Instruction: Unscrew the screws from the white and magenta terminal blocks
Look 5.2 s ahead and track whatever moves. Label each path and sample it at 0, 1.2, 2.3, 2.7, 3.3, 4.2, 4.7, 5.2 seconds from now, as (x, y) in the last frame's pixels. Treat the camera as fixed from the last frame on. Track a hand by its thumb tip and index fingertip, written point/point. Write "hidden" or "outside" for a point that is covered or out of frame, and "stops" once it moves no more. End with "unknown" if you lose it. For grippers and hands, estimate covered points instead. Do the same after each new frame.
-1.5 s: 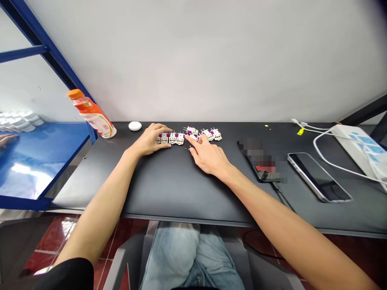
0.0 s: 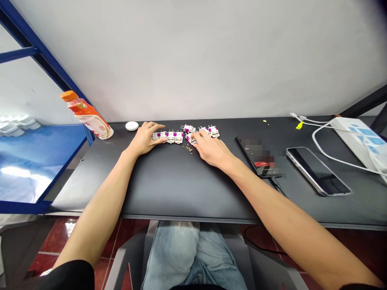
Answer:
white and magenta terminal block: (192, 139) (182, 162) (185, 162) (190, 163) stops
left hand: (167, 138)/(165, 128) (179, 168)/(180, 160) (182, 169)/(180, 159) (188, 171)/(184, 160) (188, 170)/(183, 161) stops
right hand: (196, 144)/(192, 139) (192, 148)/(181, 142) (188, 148)/(187, 136) (186, 146)/(184, 137) (190, 148)/(186, 141) (196, 144)/(189, 131) (190, 149)/(184, 140) (193, 145)/(186, 132)

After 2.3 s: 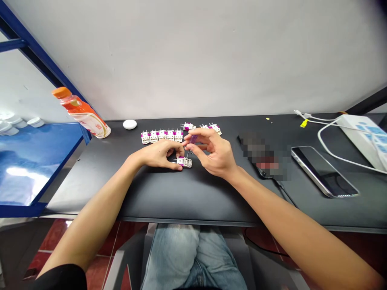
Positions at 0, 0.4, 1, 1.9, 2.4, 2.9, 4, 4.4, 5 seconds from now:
right hand: (187, 148)/(186, 135) (186, 146)/(183, 136) (190, 148)/(186, 141) (196, 143)/(189, 130) (190, 149)/(184, 140) (194, 145)/(186, 132) (195, 144)/(186, 132) (191, 146)/(186, 137) (196, 142)/(187, 128)

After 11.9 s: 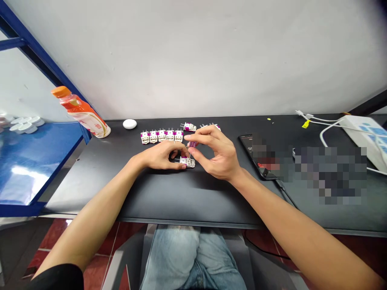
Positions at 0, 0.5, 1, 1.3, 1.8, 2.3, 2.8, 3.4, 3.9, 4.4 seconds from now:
small purple screwdriver: (192, 146) (193, 144) (193, 144) (194, 143) (194, 144) (195, 140) (197, 139) (204, 133) (193, 146) (194, 147)
left hand: (186, 168)/(182, 161) (187, 168)/(185, 160) (188, 169)/(186, 160) (187, 169)/(186, 160) (187, 168)/(186, 161) (190, 166)/(187, 161) (189, 163)/(185, 161) (185, 147)/(189, 142) (187, 171)/(182, 160) (186, 169)/(183, 160)
right hand: (191, 147)/(183, 140) (193, 145)/(183, 136) (194, 145)/(183, 136) (195, 144)/(185, 133) (192, 147)/(185, 138) (196, 143)/(186, 129) (195, 143)/(190, 129) (203, 137)/(201, 123) (190, 150)/(184, 137) (189, 148)/(186, 138)

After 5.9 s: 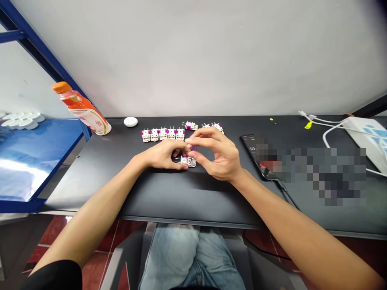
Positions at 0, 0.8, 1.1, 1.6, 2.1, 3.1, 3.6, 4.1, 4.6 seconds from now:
right hand: (192, 152)/(184, 142) (190, 151)/(184, 142) (188, 153)/(182, 144) (196, 147)/(183, 136) (191, 151)/(184, 141) (193, 150)/(183, 138) (192, 150)/(183, 141) (196, 147)/(186, 134) (192, 150)/(183, 137)

